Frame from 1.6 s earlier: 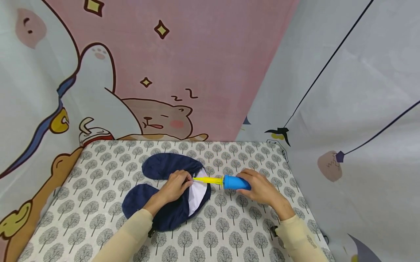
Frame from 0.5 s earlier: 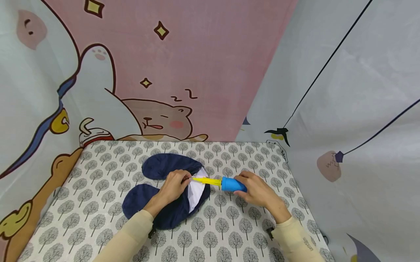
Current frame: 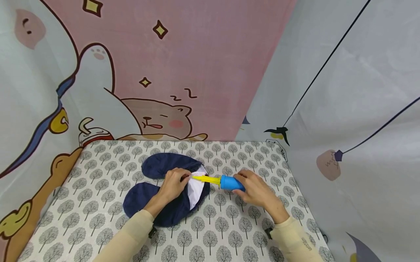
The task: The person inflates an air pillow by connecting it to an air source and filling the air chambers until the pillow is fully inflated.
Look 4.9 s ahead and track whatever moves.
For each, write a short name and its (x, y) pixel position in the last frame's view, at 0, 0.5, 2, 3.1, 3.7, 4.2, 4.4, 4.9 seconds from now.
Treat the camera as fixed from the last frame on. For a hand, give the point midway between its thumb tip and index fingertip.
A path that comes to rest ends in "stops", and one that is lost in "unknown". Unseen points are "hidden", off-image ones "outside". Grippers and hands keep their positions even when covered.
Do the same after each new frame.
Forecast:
blue and yellow hand pump: (226, 183) (225, 183) (225, 181) (226, 182) (251, 177) (252, 177) (247, 177) (234, 176)
left hand: (196, 177) (195, 176) (213, 178) (221, 181) (219, 178) stops
right hand: (238, 185) (236, 185) (235, 183) (238, 183) (265, 177) (266, 177) (259, 177) (244, 177)

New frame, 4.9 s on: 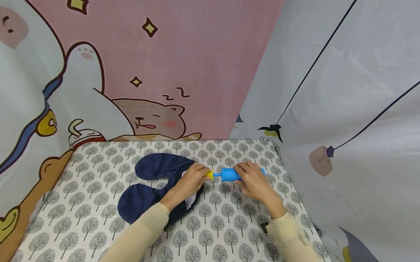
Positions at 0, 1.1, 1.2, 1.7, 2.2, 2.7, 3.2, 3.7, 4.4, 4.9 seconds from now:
blue and yellow hand pump: (228, 175) (245, 173) (248, 172) (239, 174) (225, 175) (224, 176) (242, 174) (239, 174) (223, 174) (228, 174)
right hand: (238, 175) (259, 173) (261, 172) (251, 174) (236, 176) (235, 176) (255, 173) (252, 174) (233, 174) (239, 174)

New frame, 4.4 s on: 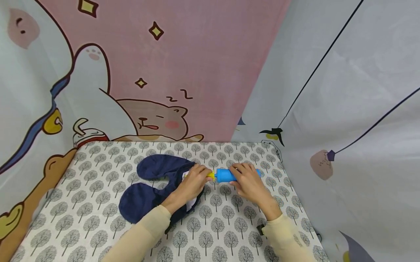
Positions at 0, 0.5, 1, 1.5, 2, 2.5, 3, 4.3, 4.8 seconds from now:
blue and yellow hand pump: (224, 175) (229, 175) (246, 175) (243, 175) (230, 175) (221, 175) (233, 176) (240, 179) (229, 177)
right hand: (234, 176) (240, 176) (259, 175) (256, 175) (241, 175) (231, 176) (245, 177) (252, 180) (239, 177)

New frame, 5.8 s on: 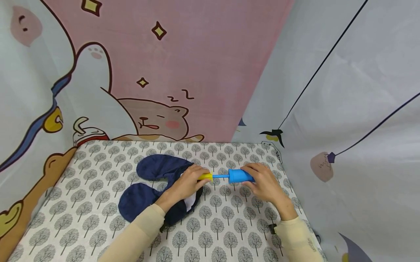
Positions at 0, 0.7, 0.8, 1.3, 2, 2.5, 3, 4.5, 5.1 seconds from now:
blue and yellow hand pump: (234, 176) (240, 175) (237, 175) (226, 175) (233, 175) (248, 174) (236, 175) (251, 174) (237, 176)
right hand: (247, 176) (253, 175) (250, 175) (235, 175) (244, 175) (261, 174) (247, 176) (264, 174) (248, 176)

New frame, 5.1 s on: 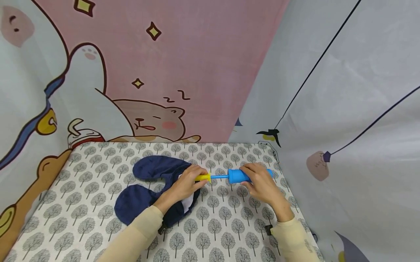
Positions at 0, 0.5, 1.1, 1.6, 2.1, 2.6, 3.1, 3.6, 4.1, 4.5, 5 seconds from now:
blue and yellow hand pump: (234, 176) (221, 177) (236, 176) (245, 175) (232, 177) (220, 180) (232, 179) (249, 179) (237, 180) (225, 179) (226, 180)
right hand: (245, 176) (230, 178) (249, 176) (258, 175) (243, 177) (230, 180) (245, 179) (263, 180) (247, 180) (234, 179) (237, 181)

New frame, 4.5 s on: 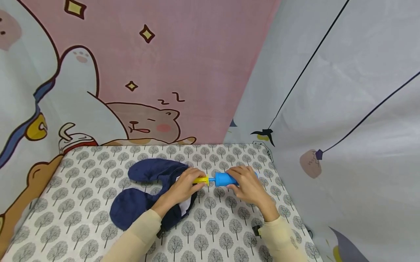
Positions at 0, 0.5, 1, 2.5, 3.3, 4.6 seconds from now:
blue and yellow hand pump: (222, 179) (223, 180) (241, 178) (218, 176) (246, 171) (216, 177)
right hand: (231, 180) (233, 181) (254, 177) (227, 176) (260, 170) (224, 177)

